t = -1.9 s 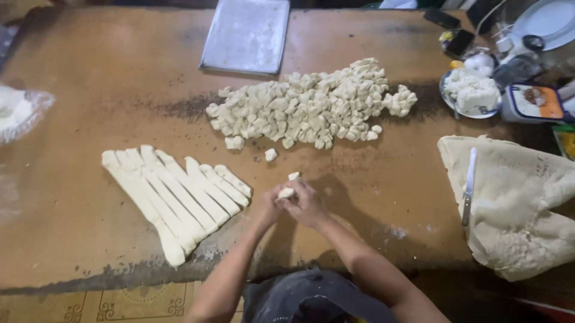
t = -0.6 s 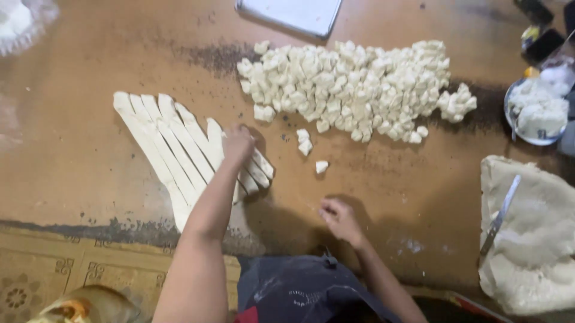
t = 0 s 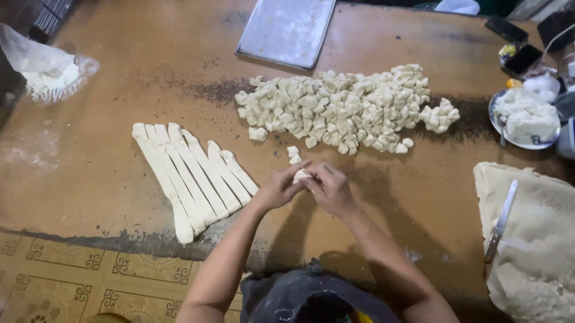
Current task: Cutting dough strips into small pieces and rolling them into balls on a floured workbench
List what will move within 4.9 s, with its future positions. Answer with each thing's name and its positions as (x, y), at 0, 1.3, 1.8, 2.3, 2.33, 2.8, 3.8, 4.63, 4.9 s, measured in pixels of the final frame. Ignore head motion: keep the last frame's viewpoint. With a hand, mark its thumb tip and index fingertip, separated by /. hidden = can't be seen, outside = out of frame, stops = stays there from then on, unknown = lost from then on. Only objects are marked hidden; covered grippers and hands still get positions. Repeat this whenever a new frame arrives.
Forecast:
short dough strip: (302, 176) (319, 200) (302, 199) (308, 207) (309, 204) (305, 198) hidden hidden hidden
short dough strip: (240, 173) (240, 173) (240, 173) (240, 173) (240, 173) (240, 173) (240, 173) (240, 173) (307, 191)
left hand: (304, 187)/(309, 164) (305, 216)/(310, 211) (304, 204)/(312, 194) (301, 212)/(320, 182) (307, 208)/(324, 183) (308, 219)/(313, 200) (315, 149)/(309, 131) (328, 215)/(329, 196) (282, 202)/(283, 193)
right hand: (301, 180)/(302, 176) (305, 201)/(312, 199) (297, 202)/(301, 196) (298, 212)/(304, 199) (302, 207)/(305, 197) (306, 209)/(317, 186) (317, 150)/(337, 131) (339, 185)/(336, 183) (319, 203)/(325, 195)

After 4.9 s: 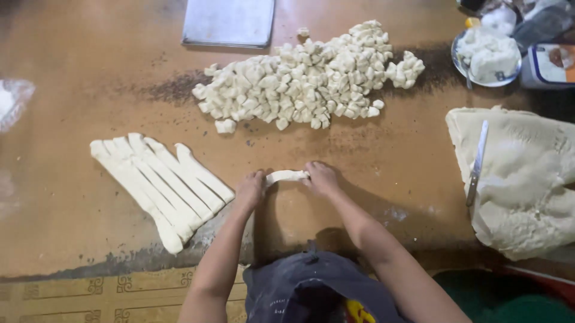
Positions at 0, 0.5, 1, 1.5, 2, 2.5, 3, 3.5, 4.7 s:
short dough strip: (287, 176) (287, 177) (287, 179) (287, 181) (294, 198) (297, 203) (296, 183) (285, 186) (288, 184)
left hand: (264, 192)/(263, 182) (306, 206)/(307, 189) (304, 201)/(307, 192) (292, 188)/(291, 173) (300, 209)/(299, 201) (298, 201)/(298, 205) (295, 198)/(294, 203) (289, 194)/(295, 182) (287, 188)/(288, 187)
right hand: (302, 184)/(306, 175) (283, 182)/(284, 185) (280, 183)/(276, 178) (282, 188)/(285, 178) (298, 184)/(312, 172) (296, 176)/(306, 176) (284, 186)/(292, 182) (281, 191)/(280, 186) (283, 182)/(285, 179)

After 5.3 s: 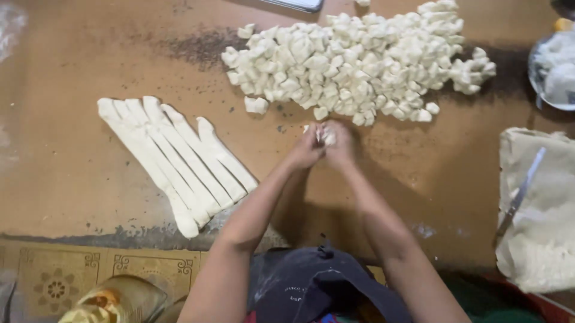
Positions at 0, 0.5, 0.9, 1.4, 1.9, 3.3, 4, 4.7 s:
medium dough strip: (227, 157) (230, 167) (264, 158) (315, 195) (317, 203) (314, 203) (318, 182) (317, 179)
left hand: (324, 159)/(324, 138) (312, 154)/(309, 119) (320, 195)/(320, 146) (321, 212)/(324, 195) (328, 231)/(340, 218) (313, 217)/(332, 189) (317, 200)/(331, 180) (327, 208)/(324, 211)
right hand: (298, 181)/(313, 143) (296, 175)/(301, 142) (311, 200)/(312, 171) (327, 232)/(328, 214) (336, 203)/(349, 188) (319, 220)/(324, 206) (317, 212)/(322, 199) (320, 202)/(325, 197)

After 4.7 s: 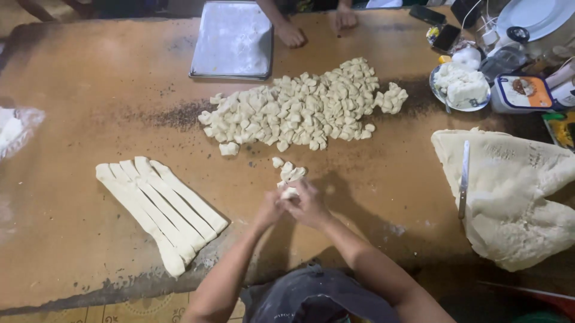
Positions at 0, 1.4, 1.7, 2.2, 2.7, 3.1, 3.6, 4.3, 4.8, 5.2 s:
medium dough strip: (288, 193) (305, 222) (295, 205) hidden hidden hidden hidden hidden hidden hidden
long dough strip: (190, 196) (190, 196) (190, 196) (190, 196) (190, 196) (190, 196) (205, 208) (279, 223) (265, 223) (253, 223)
left hand: (294, 203)/(292, 207) (305, 223)/(305, 224) (292, 217)/(302, 178) (296, 195)/(291, 193) (313, 139)/(306, 116) (256, 181)/(259, 175) (191, 172)/(185, 169) (303, 216)/(305, 205) (293, 228)/(291, 230) (277, 215)/(289, 192)
right hand: (286, 198)/(289, 193) (303, 199)/(309, 192) (287, 209)/(288, 204) (300, 206)/(307, 176) (310, 131)/(316, 122) (301, 195)/(312, 204) (300, 217)/(306, 219) (306, 210)/(307, 201) (291, 208)/(301, 209) (273, 212)/(277, 208)

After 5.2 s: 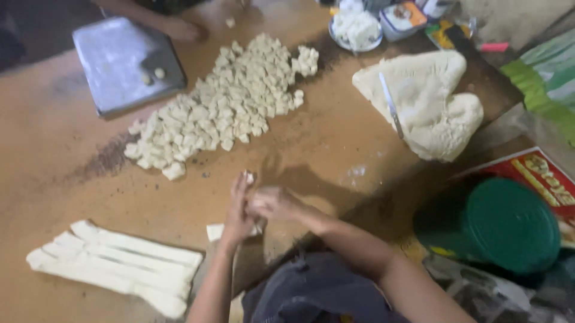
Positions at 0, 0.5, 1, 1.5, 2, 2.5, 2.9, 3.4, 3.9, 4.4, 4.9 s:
long dough strip: (235, 231) (238, 231) (240, 222) (230, 229) (240, 222) (247, 197) (252, 211) (262, 225) (257, 194) (247, 200) (256, 211)
left hand: (254, 213)/(256, 186) (266, 218)/(257, 193) (267, 220)/(271, 208) (263, 212)/(264, 214) (251, 209)/(253, 212) (242, 212)/(242, 186) (258, 216)/(259, 198) (270, 219)/(269, 218) (260, 211)/(262, 207) (249, 207)/(252, 191) (252, 212)/(246, 181)
right hand: (250, 211)/(252, 205) (261, 212)/(265, 193) (261, 202)/(263, 187) (252, 194)/(258, 187) (246, 205)/(247, 196) (240, 210)/(241, 206) (273, 204)/(262, 180) (259, 193)/(265, 189) (251, 201)/(255, 193) (246, 207)/(243, 199) (251, 213)/(246, 194)

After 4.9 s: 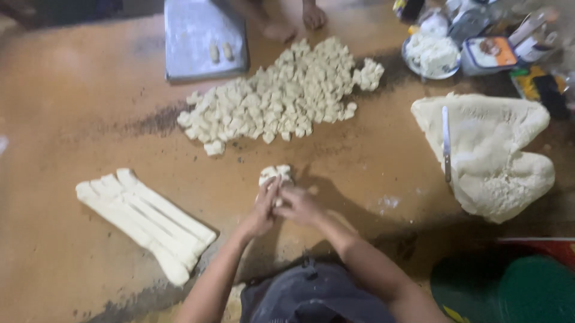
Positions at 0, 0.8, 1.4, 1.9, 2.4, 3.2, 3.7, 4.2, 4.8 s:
long dough strip: (279, 203) (287, 192) hidden hidden hidden hidden hidden hidden hidden
long dough strip: (166, 207) (166, 207) (166, 207) (172, 200) (240, 187) (260, 199) (223, 204) (235, 205) (234, 206)
left hand: (274, 203)/(277, 171) (289, 202)/(288, 201) (273, 177)/(273, 149) (148, 157)/(133, 154) (305, 180)/(297, 156) (246, 224)/(240, 199) (295, 207)/(296, 184) (296, 197)/(297, 196) (289, 200)/(291, 189)
right hand: (274, 204)/(274, 184) (280, 192)/(283, 187) (275, 179)/(281, 148) (293, 152)/(291, 135) (327, 183)/(327, 177) (300, 197)/(308, 192) (266, 191)/(272, 192) (286, 191)/(293, 186) (277, 193)/(282, 188)

